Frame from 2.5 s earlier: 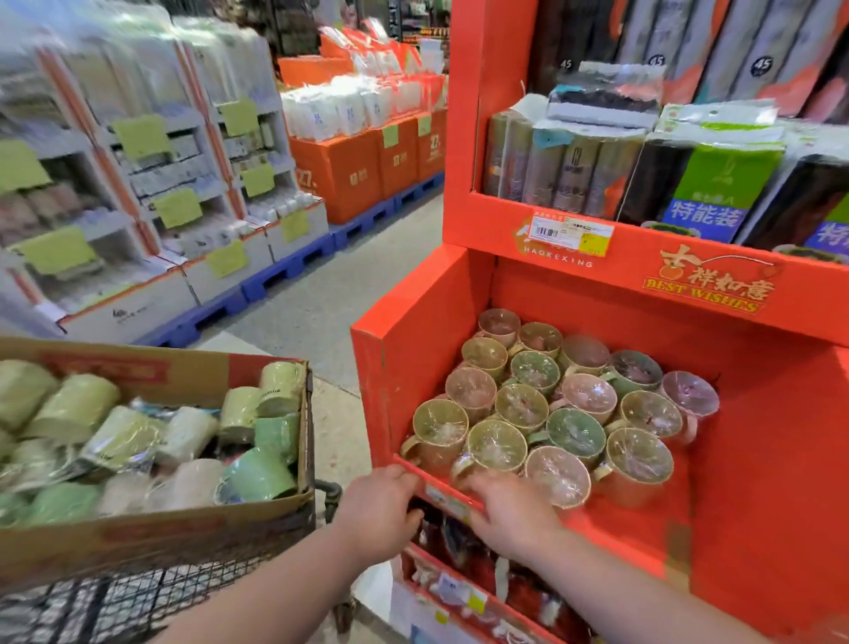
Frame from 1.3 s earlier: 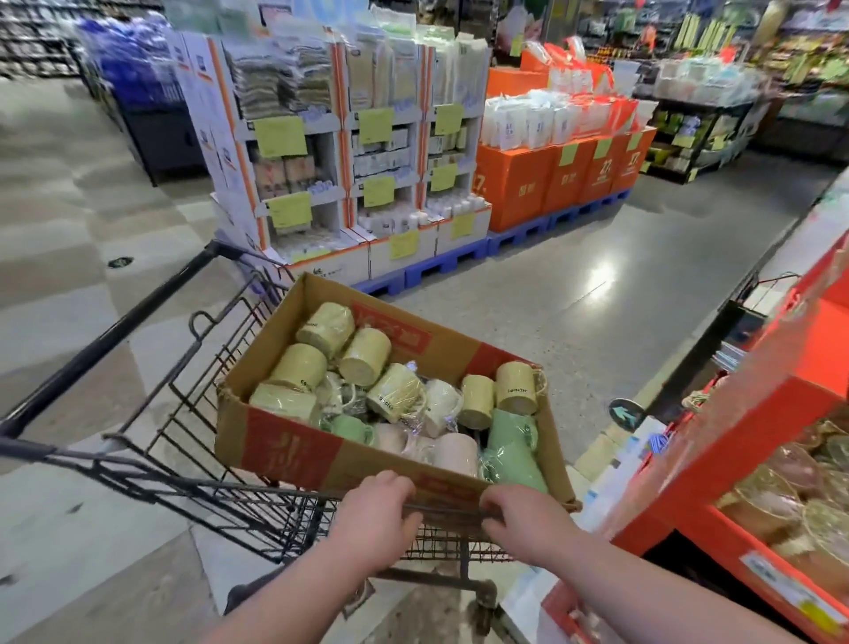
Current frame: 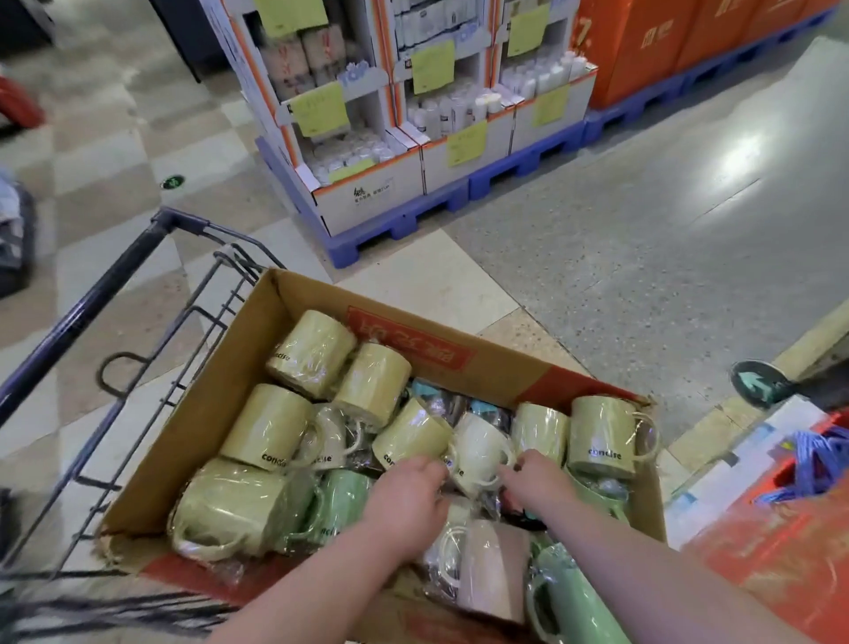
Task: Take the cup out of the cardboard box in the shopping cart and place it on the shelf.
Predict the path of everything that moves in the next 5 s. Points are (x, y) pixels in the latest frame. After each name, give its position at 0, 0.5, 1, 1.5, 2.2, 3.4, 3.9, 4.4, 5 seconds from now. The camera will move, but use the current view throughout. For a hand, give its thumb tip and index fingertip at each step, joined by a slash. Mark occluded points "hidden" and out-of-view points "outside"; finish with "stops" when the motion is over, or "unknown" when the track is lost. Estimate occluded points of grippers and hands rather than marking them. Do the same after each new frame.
pale yellow mug: (411, 436) (410, 437) (409, 425) (423, 438) (416, 531) outside outside outside outside
white mug: (479, 451) (483, 463) (495, 464) (497, 469) (496, 598) outside hidden hidden hidden
left hand: (448, 487)/(446, 465) (455, 480)/(448, 452) (450, 459)/(421, 427) (405, 445)/(402, 435) (369, 561)/(361, 525) outside unknown
right hand: (500, 462)/(515, 464) (501, 463)/(511, 465) (524, 467)/(532, 471) (528, 478)/(529, 479) (537, 614)/(540, 610) outside unknown

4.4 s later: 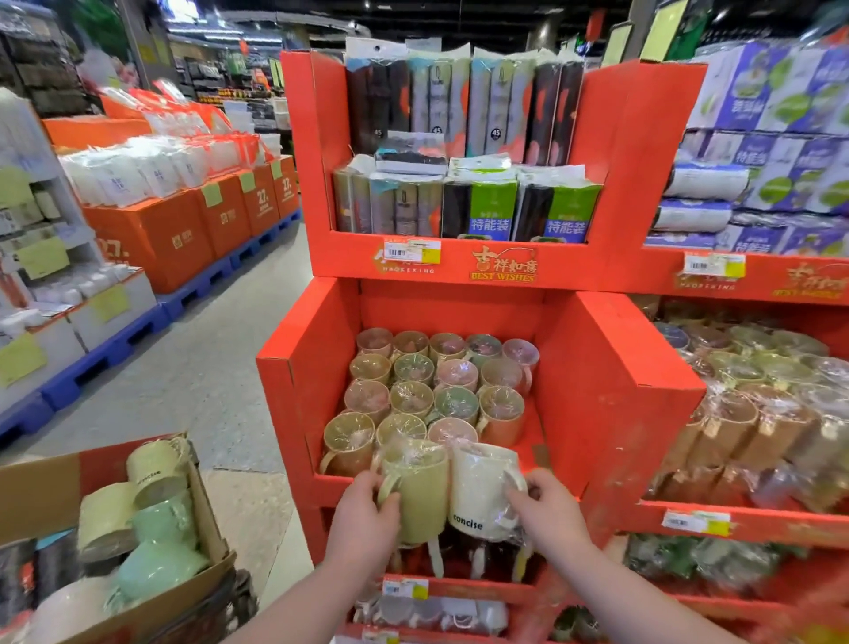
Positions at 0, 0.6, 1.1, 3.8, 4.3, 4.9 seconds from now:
pale yellow mug: (415, 489) (395, 414) (399, 402) hidden hidden (376, 320)
white mug: (483, 490) (500, 440) (502, 431) hidden hidden hidden
left hand: (392, 486)/(391, 481) (375, 416)/(376, 415) (379, 405)/(379, 405) unknown
right hand: (506, 488)/(513, 496) (516, 439)/(524, 448) (484, 460)/(501, 461) unknown

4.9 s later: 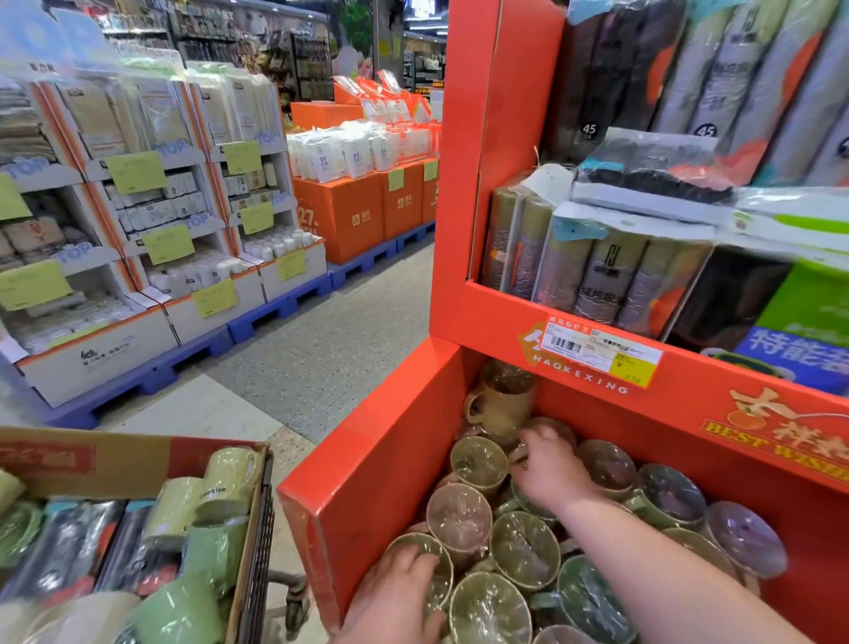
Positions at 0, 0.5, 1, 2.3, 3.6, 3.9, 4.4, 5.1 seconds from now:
green mug: (179, 613) (179, 613) (179, 613) (179, 613) (119, 605) (97, 603) (66, 589) (55, 594)

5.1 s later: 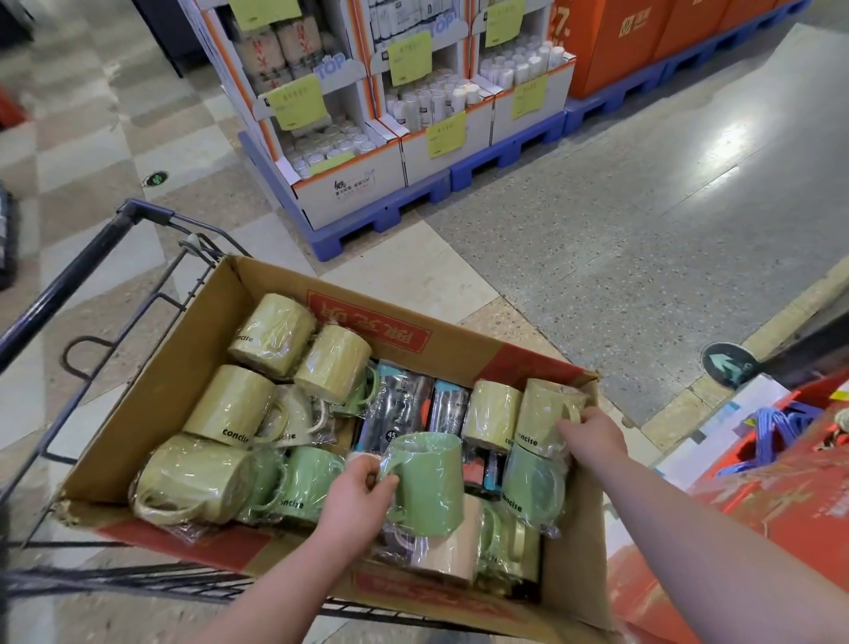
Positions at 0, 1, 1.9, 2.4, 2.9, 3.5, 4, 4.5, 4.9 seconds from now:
green mug: (424, 482) (419, 617) outside hidden outside outside outside outside outside
pale yellow mug: (548, 417) (537, 623) outside hidden outside outside outside outside outside
left hand: (392, 472)/(384, 486) (381, 600)/(380, 595) outside outside outside outside outside outside outside
right hand: (562, 422)/(569, 423) outside unknown

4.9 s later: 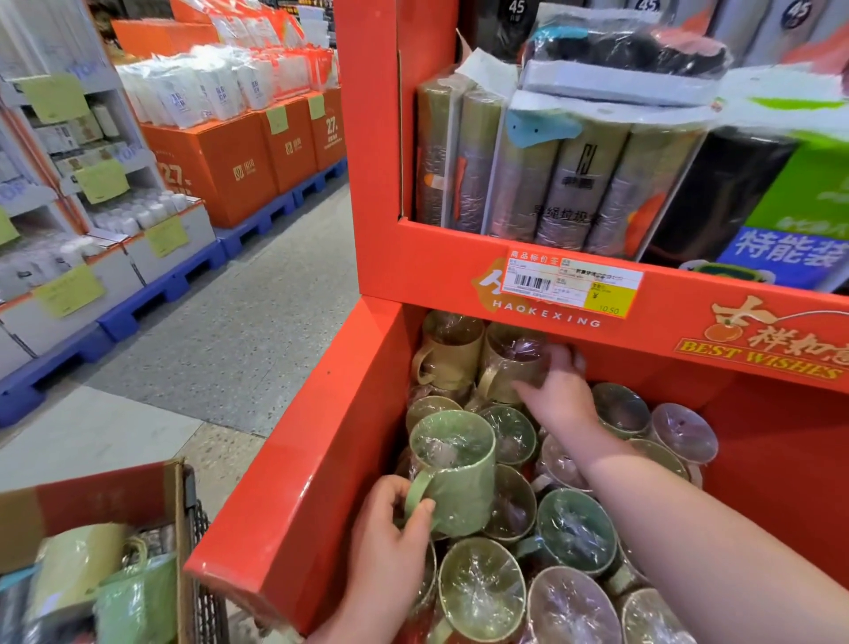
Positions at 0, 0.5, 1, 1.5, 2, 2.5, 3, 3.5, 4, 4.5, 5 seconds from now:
green mug: (452, 471) (532, 448) (586, 385) (576, 381) (578, 379) (583, 385) (583, 385) (583, 385) (583, 385) hidden hidden
left hand: (430, 500)/(423, 509) (500, 485)/(478, 447) (490, 559)/(458, 479) (489, 557)/(459, 480) (484, 557)/(458, 484) (497, 584)/(482, 515) outside/(459, 632) outside outside outside outside
right hand: (518, 379)/(542, 347) (529, 468)/(538, 408) (580, 402)/(607, 394) (570, 394)/(606, 349) (584, 403)/(614, 346) (601, 526)/(586, 478) outside/(572, 622) outside outside outside outside

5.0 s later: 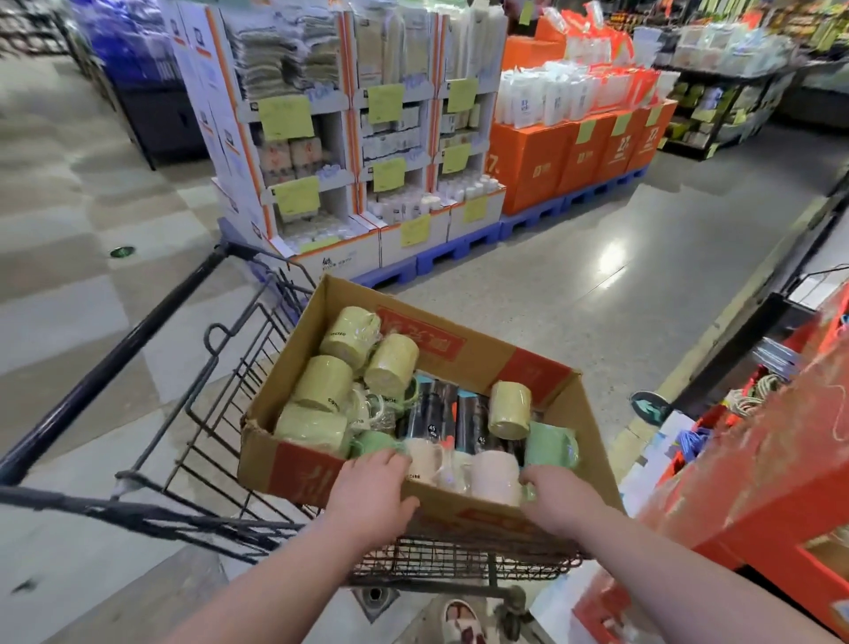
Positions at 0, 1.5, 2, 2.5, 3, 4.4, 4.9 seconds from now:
pale pink mug: (495, 477) (485, 459) (476, 452) (472, 454) (480, 450) outside outside
green mug: (549, 447) (549, 447) (547, 448) (549, 456) (544, 451) outside outside
left hand: (420, 490)/(413, 447) (470, 429)/(456, 428) (463, 427)/(459, 426) (456, 441)/(455, 435) (464, 433)/(462, 432) outside outside
right hand: (521, 500)/(516, 475) (510, 476)/(495, 412) (558, 449)/(568, 417) (555, 449)/(561, 455) (568, 450)/(575, 453) outside outside

